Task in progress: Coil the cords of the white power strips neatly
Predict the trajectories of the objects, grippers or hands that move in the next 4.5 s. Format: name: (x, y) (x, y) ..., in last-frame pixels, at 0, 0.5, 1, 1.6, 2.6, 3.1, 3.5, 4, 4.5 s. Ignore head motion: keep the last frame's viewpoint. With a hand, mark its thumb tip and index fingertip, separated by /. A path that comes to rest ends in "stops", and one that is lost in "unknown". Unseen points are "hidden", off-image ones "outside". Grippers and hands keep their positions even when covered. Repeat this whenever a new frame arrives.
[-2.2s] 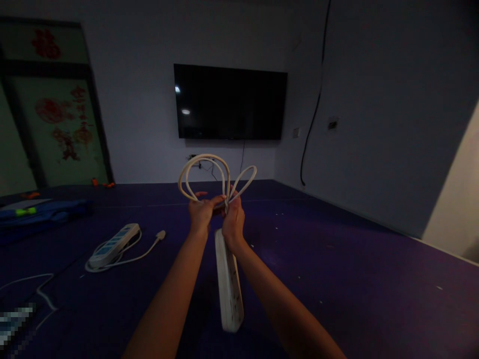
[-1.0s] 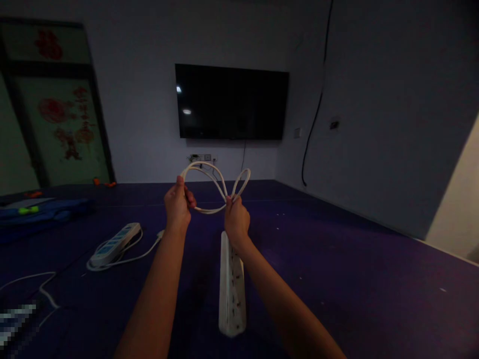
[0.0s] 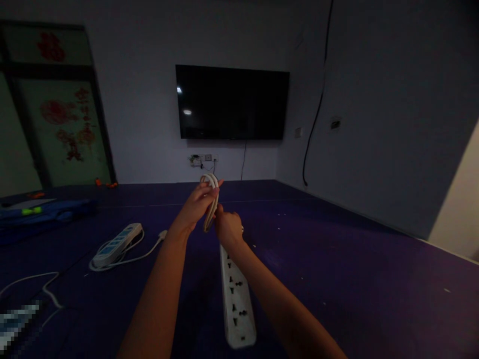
all-white power strip with cord: (237, 287) (239, 287) (243, 286) (248, 281) (255, 274) (254, 269) (262, 265) (259, 258) (262, 260)
left hand: (221, 190)/(225, 189) (214, 192)/(210, 193) (210, 199)/(202, 204) (202, 183)/(185, 191) (240, 190)/(222, 196) (232, 213)/(222, 211) (214, 218)/(214, 215) (222, 206)/(228, 197) (228, 194)/(228, 180)
right hand: (218, 215)/(216, 213) (217, 218)/(217, 215) (215, 223)/(213, 212) (219, 208)/(220, 222) (244, 211)/(243, 226) (255, 205)/(252, 213) (262, 195)/(260, 203) (272, 181)/(264, 195) (273, 180)/(261, 195)

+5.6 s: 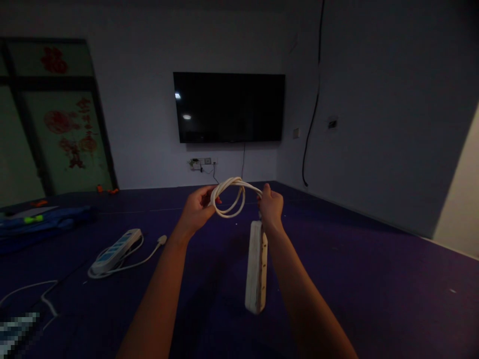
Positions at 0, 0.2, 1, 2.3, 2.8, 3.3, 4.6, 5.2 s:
all-white power strip with cord: (257, 264) (257, 264) (259, 262) (240, 241) (186, 232) (161, 257) (154, 252) (155, 252)
left hand: (220, 206)/(222, 189) (220, 205)/(221, 188) (234, 220)/(238, 200) (246, 245)/(240, 216) (193, 232)/(190, 216) (169, 257)/(165, 251) (159, 246)/(145, 233) (163, 247)/(153, 235)
right hand: (266, 184)/(256, 198) (266, 184)/(255, 199) (277, 186)/(263, 198) (266, 188)/(259, 199) (214, 208)/(209, 210) (182, 247)/(180, 242) (180, 259)/(183, 247) (212, 250)/(210, 240)

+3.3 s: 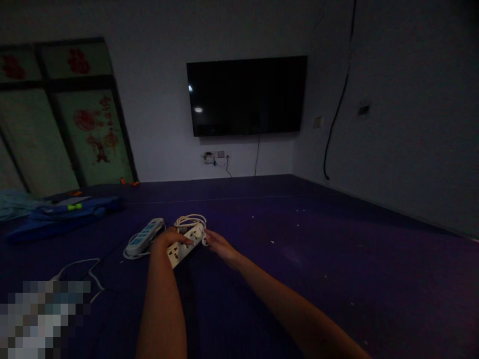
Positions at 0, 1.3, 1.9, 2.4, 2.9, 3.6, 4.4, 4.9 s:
all-white power strip with cord: (186, 244) (177, 240) (179, 240) (175, 244) stops
left hand: (191, 245)/(188, 240) (181, 234)/(167, 222) (184, 236)/(175, 224) (208, 239)/(211, 242) (163, 237)/(172, 224) (173, 240)/(180, 226) (162, 238)/(162, 254) (172, 238)/(174, 227)
right hand: (204, 237)/(201, 231) (202, 247)/(203, 237) (232, 240)/(229, 231) (281, 249)/(271, 246) (316, 226)/(298, 216) (329, 231)/(299, 221) (324, 228)/(322, 243) (315, 235)/(318, 226)

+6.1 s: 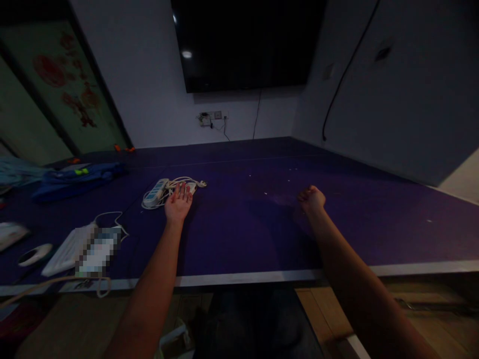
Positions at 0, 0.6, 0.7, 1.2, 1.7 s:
left hand: (175, 193)/(178, 185) (179, 197)/(175, 200) (180, 198)/(175, 197) (172, 189)/(178, 195) (31, 340)/(31, 346)
right hand: (308, 189)/(311, 190) (302, 187)/(307, 186) (301, 187)/(305, 185) (305, 186)/(304, 187) (319, 182)/(297, 181)

